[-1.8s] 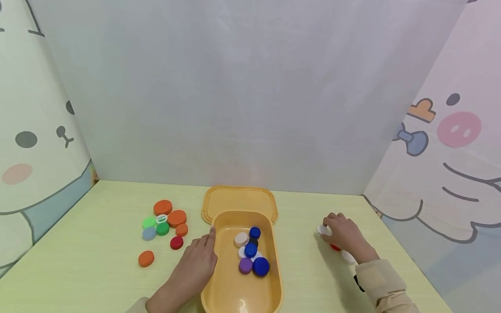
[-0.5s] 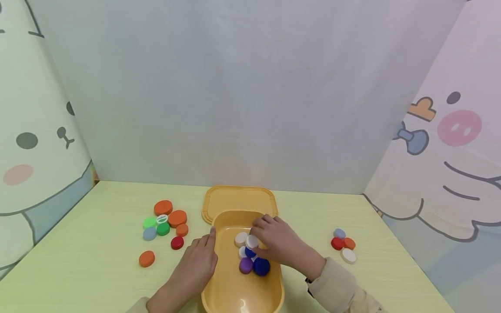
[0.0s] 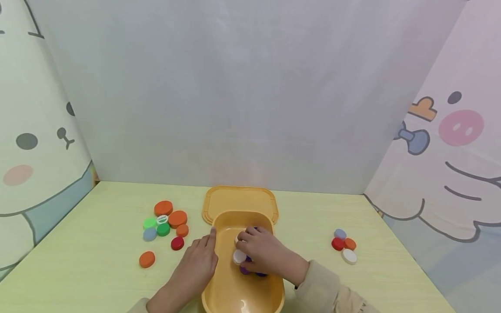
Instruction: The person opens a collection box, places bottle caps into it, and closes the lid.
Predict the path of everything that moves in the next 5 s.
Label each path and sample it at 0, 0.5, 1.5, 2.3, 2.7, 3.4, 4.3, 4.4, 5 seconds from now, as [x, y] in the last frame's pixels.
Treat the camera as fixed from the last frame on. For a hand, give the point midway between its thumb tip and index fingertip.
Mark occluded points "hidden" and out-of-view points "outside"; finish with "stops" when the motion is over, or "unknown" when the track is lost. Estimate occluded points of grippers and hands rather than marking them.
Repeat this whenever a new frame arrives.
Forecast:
red bottle cap: [338, 243] [338, 243] [338, 243] hidden hidden [338, 243] [328, 236] [323, 234] [292, 229]
right hand: [239, 261] [237, 264] [244, 253] [298, 232] [326, 237] [341, 250] [333, 242] [328, 240] [295, 234]

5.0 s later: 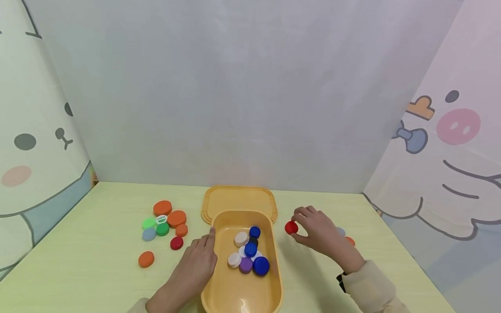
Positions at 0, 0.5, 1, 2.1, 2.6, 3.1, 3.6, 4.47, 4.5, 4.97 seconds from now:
red bottle cap: [291, 228] [266, 229] [245, 239] [235, 248] stops
right hand: [294, 233] [267, 235] [245, 244] [234, 252] [232, 253] [238, 249] [264, 234] [320, 226] [322, 227] [339, 233]

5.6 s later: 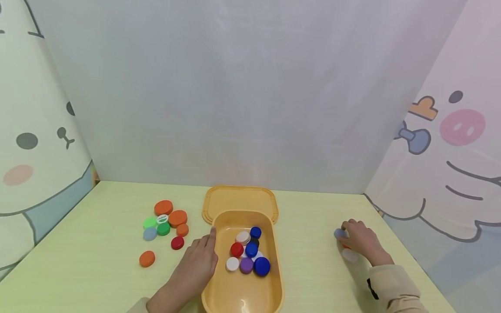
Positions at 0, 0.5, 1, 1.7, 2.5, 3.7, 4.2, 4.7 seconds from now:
gray-blue bottle cap: [340, 233] [334, 231] [315, 227] [286, 232] [249, 257] [237, 273] [266, 288] [266, 288]
right hand: [344, 239] [339, 236] [319, 232] [289, 237] [248, 262] [235, 276] [241, 270] [260, 251]

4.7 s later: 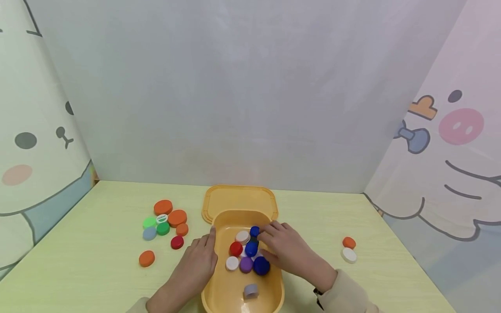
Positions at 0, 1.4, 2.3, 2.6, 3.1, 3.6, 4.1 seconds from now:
orange bottle cap: [349, 243] [349, 243] [350, 242] [348, 241] [331, 233] [303, 232] [272, 245]
right hand: [260, 251] [347, 242] [355, 248] [352, 248] [335, 240] [306, 239] [274, 251]

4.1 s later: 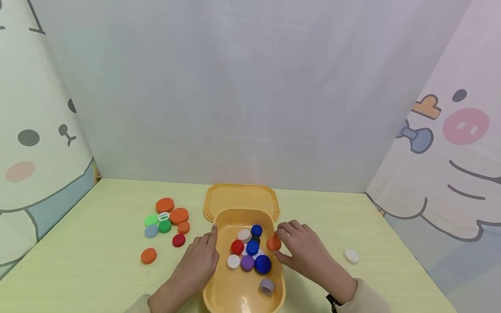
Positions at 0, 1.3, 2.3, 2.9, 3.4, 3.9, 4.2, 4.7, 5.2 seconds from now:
orange bottle cap: [274, 243] [246, 277] stops
large white bottle cap: [352, 256] [352, 256] [352, 256] [352, 256] [352, 256] [352, 256] [351, 255] [351, 254] [337, 246]
right hand: [276, 250] [244, 286] [263, 259] [310, 243] [340, 249] [353, 260] [356, 262] [356, 262] [340, 253]

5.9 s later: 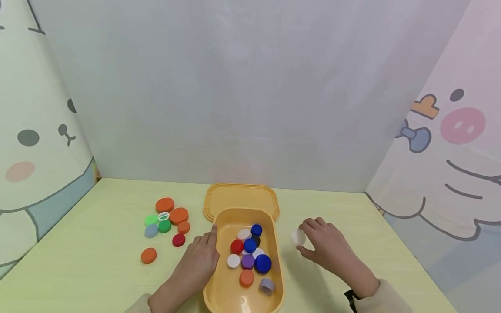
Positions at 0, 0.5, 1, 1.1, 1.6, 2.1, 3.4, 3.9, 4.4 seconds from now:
large white bottle cap: [298, 237] [267, 247] [244, 259] [241, 263] [232, 269] stops
left hand: [216, 242] [215, 242] [215, 242] [215, 242] [216, 242] [215, 242] [214, 241] [204, 236] [179, 239]
right hand: [301, 244] [268, 252] [244, 266] [240, 269] [230, 275] [231, 276] [256, 236] [270, 231] [271, 233]

